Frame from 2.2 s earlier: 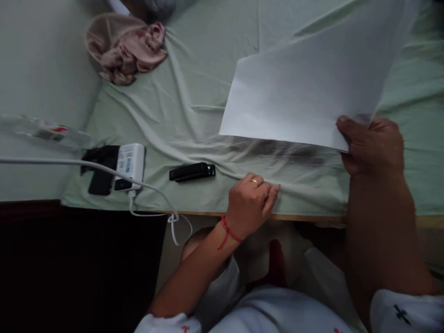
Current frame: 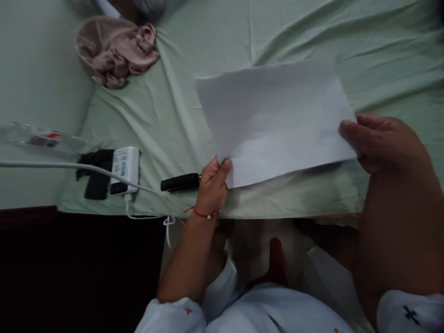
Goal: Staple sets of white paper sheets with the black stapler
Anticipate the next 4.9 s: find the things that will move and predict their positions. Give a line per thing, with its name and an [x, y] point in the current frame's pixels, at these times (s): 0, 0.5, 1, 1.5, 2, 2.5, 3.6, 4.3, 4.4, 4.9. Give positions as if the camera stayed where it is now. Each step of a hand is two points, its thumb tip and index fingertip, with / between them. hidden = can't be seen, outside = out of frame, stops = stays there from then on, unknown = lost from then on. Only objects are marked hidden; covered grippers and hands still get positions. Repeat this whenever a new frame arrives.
stack of white paper sheets: [280, 123] [301, 116] [299, 106] [301, 101] [306, 100] [286, 68] [306, 131] [309, 109] [309, 112] [274, 105]
left hand: [234, 156]/[236, 156] [240, 153]/[233, 155] [237, 146]/[226, 162] [237, 143]/[226, 164] [211, 135]/[229, 156] [226, 142]/[223, 141] [243, 171]/[231, 169] [245, 155]/[249, 161] [255, 164]/[251, 170] [245, 159]/[239, 171]
right hand: [338, 128]/[339, 128] [345, 127]/[351, 123] [340, 122]/[347, 119] [340, 118]/[353, 119] [342, 121]/[355, 118] [358, 128]/[369, 109] [332, 154]/[351, 133] [346, 132]/[356, 123] [345, 132]/[355, 126] [334, 141]/[339, 155]

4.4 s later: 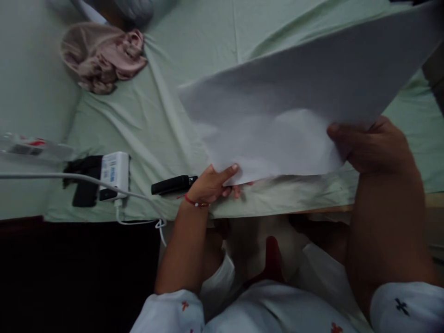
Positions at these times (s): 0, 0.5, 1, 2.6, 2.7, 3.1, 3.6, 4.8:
stack of white paper sheets: [290, 113] [257, 107] [255, 103] hidden hidden [248, 134] [241, 133] [269, 101]
left hand: [242, 164]/[240, 171] [233, 160]/[228, 172] [231, 161]/[223, 159] [144, 165]/[151, 165] [139, 164]/[149, 162] [188, 150]/[193, 155] [151, 158]/[162, 153] [235, 179]/[241, 181]
right hand: [325, 131]/[334, 125] [316, 139]/[320, 153] [320, 129]/[327, 144] unknown

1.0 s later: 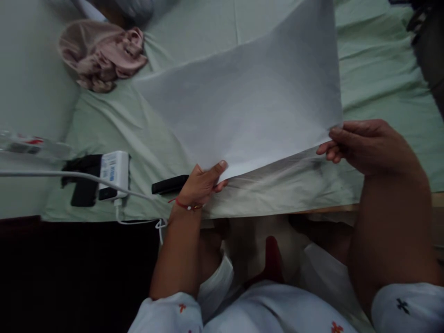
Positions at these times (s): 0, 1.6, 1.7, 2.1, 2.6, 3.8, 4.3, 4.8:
stack of white paper sheets: [257, 104] hidden hidden [249, 134] [243, 133] [271, 101] [279, 97] [278, 109]
left hand: [232, 161]/[224, 159] [145, 164]/[153, 164] [140, 163]/[150, 162] [189, 150]/[193, 155] [152, 158]/[163, 152] [236, 179]/[242, 181] [277, 193]/[277, 201] [201, 138]/[219, 144]

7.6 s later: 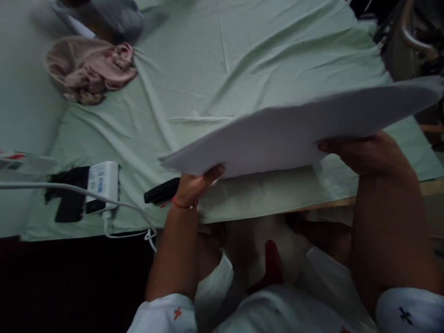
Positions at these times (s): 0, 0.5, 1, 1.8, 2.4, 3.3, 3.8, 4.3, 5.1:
stack of white paper sheets: [288, 135] [283, 133] [281, 119] [252, 107] [253, 104] [263, 124] [270, 117] [245, 140] [236, 139]
black stapler: [163, 191] [163, 191] [163, 191] [163, 191] [163, 191] [163, 191] [163, 191] [163, 191] [183, 187]
left hand: [223, 167]/[215, 157] [231, 166]/[223, 156] [237, 164]/[237, 160] [227, 159]/[217, 164] [225, 159]/[219, 161] [225, 178]/[215, 195] [160, 166]/[164, 169] [143, 167]/[153, 164] [180, 170]/[178, 156]
right hand: [316, 146]/[329, 128] [309, 149]/[319, 132] [315, 136]/[325, 128] [311, 137]/[321, 145] [314, 138]/[325, 145] [301, 147]/[316, 152] [294, 140]/[312, 146] [273, 153]/[283, 155] [261, 150]/[268, 153]

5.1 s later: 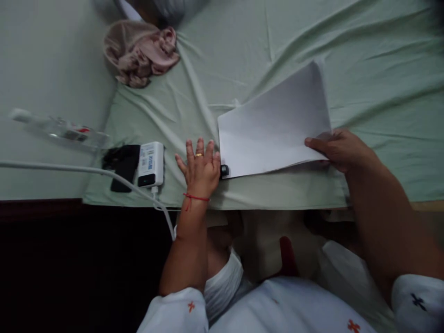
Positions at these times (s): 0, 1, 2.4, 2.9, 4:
stack of white paper sheets: [276, 130] [327, 96] [320, 113] [324, 109] [318, 115]
black stapler: [223, 171] [199, 168] stops
left hand: [216, 156]/[214, 142] [258, 166]/[259, 151] [264, 142]/[255, 142] [262, 144]/[250, 154] [255, 143]/[248, 149]
right hand: [301, 142]/[311, 146] [351, 122]/[369, 128] [355, 124]/[361, 126] [362, 123]/[368, 115] [358, 126]/[360, 118]

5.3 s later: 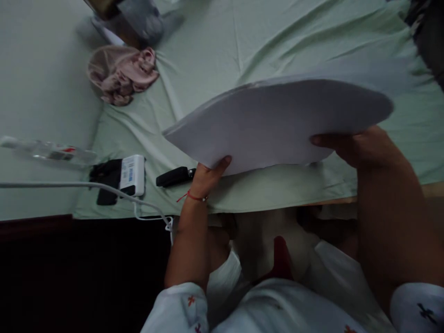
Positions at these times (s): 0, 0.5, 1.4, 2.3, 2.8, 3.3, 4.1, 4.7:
stack of white paper sheets: [274, 124] [277, 139] [273, 122] [262, 122] [250, 122] [252, 109] [245, 120] [260, 107]
left hand: [230, 159]/[220, 148] [230, 168]/[219, 159] [236, 167]/[234, 169] [226, 167]/[221, 172] [220, 170]/[218, 177] [210, 160]/[211, 179] [208, 166]/[206, 185] [171, 162]/[175, 169]
right hand: [309, 144]/[318, 120] [303, 149]/[316, 129] [304, 133]/[309, 127] [295, 144]/[310, 148] [290, 149]/[302, 157] [289, 140]/[304, 141] [281, 146]/[292, 146] [292, 138]/[296, 138]

